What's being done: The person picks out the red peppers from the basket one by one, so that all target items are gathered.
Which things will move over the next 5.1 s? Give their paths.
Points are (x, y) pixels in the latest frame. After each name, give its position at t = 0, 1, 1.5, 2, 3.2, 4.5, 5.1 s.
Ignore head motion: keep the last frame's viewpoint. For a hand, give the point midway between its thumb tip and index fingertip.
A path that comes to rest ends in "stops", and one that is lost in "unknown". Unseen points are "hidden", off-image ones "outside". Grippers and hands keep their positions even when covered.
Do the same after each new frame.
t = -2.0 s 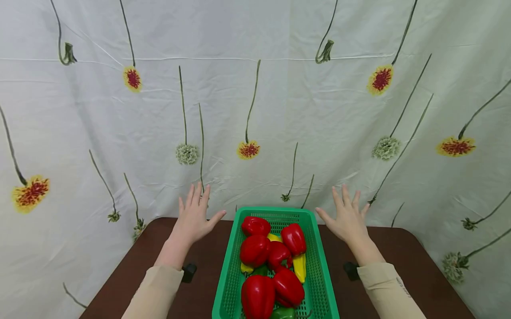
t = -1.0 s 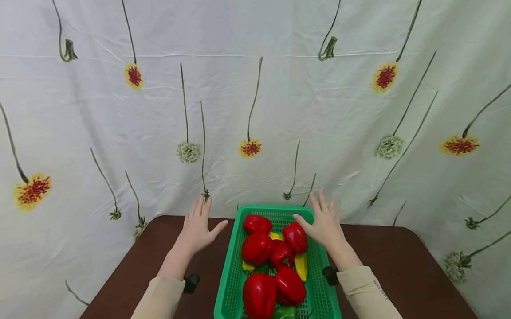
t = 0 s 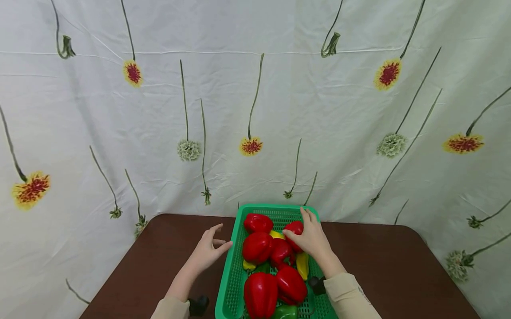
red bell pepper: (295, 235) (294, 233) (295, 233) (300, 224) (349, 243) stops
left hand: (218, 233) (226, 245) stops
right hand: (283, 218) (284, 228) (285, 229) (293, 216) (347, 238) (350, 240) (350, 216)

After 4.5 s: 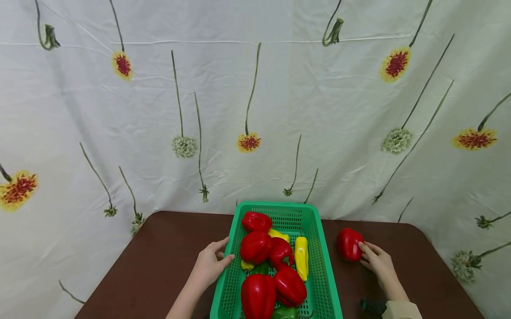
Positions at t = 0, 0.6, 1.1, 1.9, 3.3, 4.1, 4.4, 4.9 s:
red bell pepper: (290, 286) (290, 286) (290, 286) (290, 286) (290, 286) (299, 260) (314, 241) (358, 230)
right hand: (351, 240) (352, 215) (319, 207) (271, 239) (272, 279) (288, 247) (308, 228) (357, 221)

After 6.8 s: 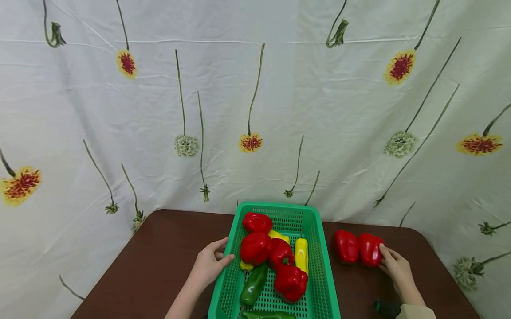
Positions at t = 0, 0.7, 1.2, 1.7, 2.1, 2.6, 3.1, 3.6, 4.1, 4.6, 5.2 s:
red bell pepper: (291, 283) (291, 283) (291, 283) (291, 283) (291, 283) (291, 283) (289, 283) (287, 283) (294, 259) (330, 240) (354, 260)
right hand: (373, 244) (372, 226) (329, 207) (279, 226) (264, 246) (263, 267) (267, 278) (270, 278) (283, 248) (327, 230) (352, 252)

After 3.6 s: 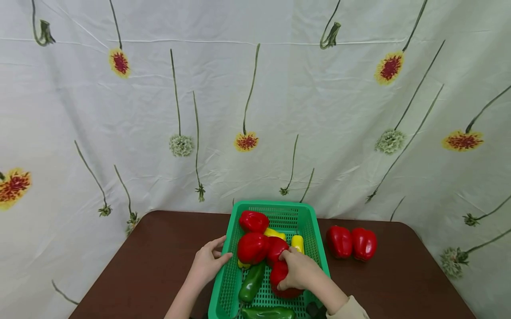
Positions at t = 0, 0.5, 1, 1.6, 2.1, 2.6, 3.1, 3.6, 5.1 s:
red bell pepper: (285, 279) (292, 255) (325, 236) (348, 254) (349, 269) (348, 273) stops
right hand: (268, 274) (280, 244) (323, 226) (346, 246) (346, 260) (346, 267) (344, 266) (345, 245) (269, 236)

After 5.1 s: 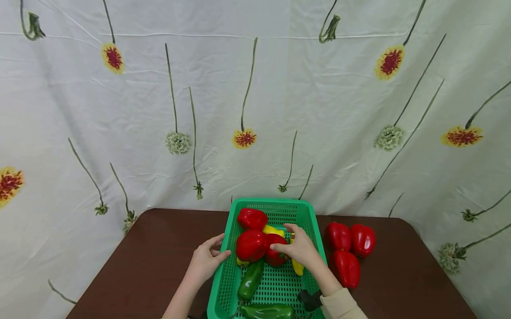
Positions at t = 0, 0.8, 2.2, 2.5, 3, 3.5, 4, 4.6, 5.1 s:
red bell pepper: (276, 250) (275, 247) (306, 223) (328, 223) (366, 241) (376, 263) (374, 270) stops
right hand: (268, 233) (262, 245) (303, 218) (326, 220) (364, 238) (373, 261) (371, 270) (372, 271) (375, 275)

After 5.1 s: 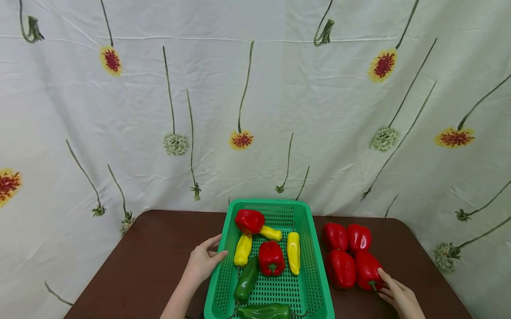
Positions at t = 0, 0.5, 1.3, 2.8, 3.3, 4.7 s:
red bell pepper: (271, 259) (271, 259) (271, 259) (271, 259) (270, 258) (275, 242)
right hand: (371, 275) (373, 274) (362, 229) (261, 233) (257, 242) (269, 231)

